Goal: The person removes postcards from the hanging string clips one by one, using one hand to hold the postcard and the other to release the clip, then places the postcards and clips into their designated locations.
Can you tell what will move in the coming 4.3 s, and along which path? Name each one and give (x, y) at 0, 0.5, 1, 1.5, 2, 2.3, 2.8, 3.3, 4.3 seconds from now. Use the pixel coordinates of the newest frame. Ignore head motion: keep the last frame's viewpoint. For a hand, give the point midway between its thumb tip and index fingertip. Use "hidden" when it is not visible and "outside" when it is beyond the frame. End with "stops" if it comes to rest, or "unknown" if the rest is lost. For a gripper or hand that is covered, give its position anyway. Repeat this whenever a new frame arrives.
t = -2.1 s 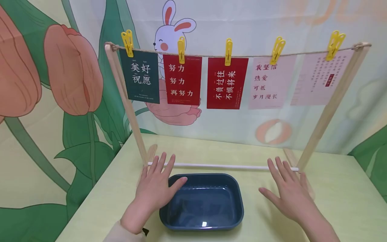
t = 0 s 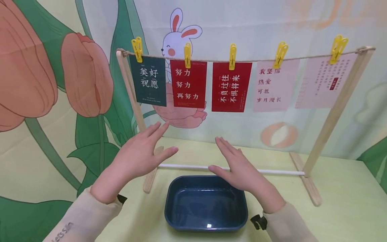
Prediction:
left hand: (171, 134) (171, 126) (164, 107) (153, 80) (144, 60) (137, 51) (137, 47) (139, 46) (141, 49)
right hand: (207, 150) (196, 143) (186, 134) (176, 128) (168, 121) (165, 118) (162, 113) (161, 108) (159, 104)

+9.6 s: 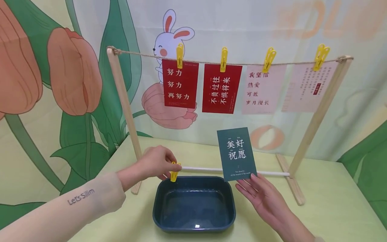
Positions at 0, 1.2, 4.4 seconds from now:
dark green postcard: (236, 154) (256, 182) (254, 224)
yellow clothespin: (174, 173) (176, 200) (172, 207)
left hand: (176, 163) (178, 187) (176, 179)
right hand: (237, 167) (253, 191) unknown

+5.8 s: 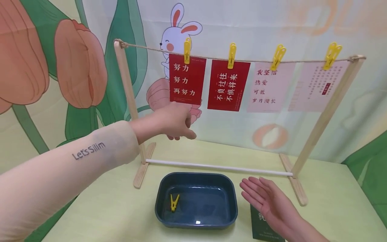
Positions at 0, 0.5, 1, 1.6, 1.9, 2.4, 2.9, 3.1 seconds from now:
left hand: (187, 135) (190, 109) (188, 93) (184, 71) (184, 61) (182, 52) (185, 53) (185, 53)
right hand: (244, 170) (227, 156) (213, 142) (200, 128) (193, 121) (189, 111) (187, 104) (188, 103)

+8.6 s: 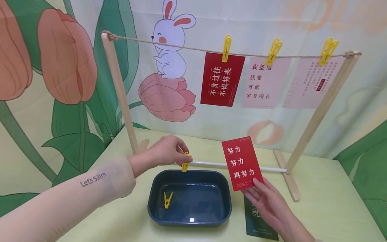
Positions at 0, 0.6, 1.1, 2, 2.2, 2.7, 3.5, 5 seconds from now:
red postcard reading 努力 努力 再努力: (242, 163) (249, 174) (256, 186) (264, 208) (264, 209) (265, 209) (264, 213) (262, 214)
yellow clothespin: (185, 162) (182, 181) (183, 191) (184, 197) (183, 197) (183, 199) (180, 201) (176, 199)
left hand: (186, 154) (184, 172) (185, 180) (184, 186) (183, 185) (182, 187) (180, 187) (177, 183)
right hand: (243, 166) (248, 176) (255, 185) (263, 208) (265, 207) (263, 207) (265, 211) (259, 207)

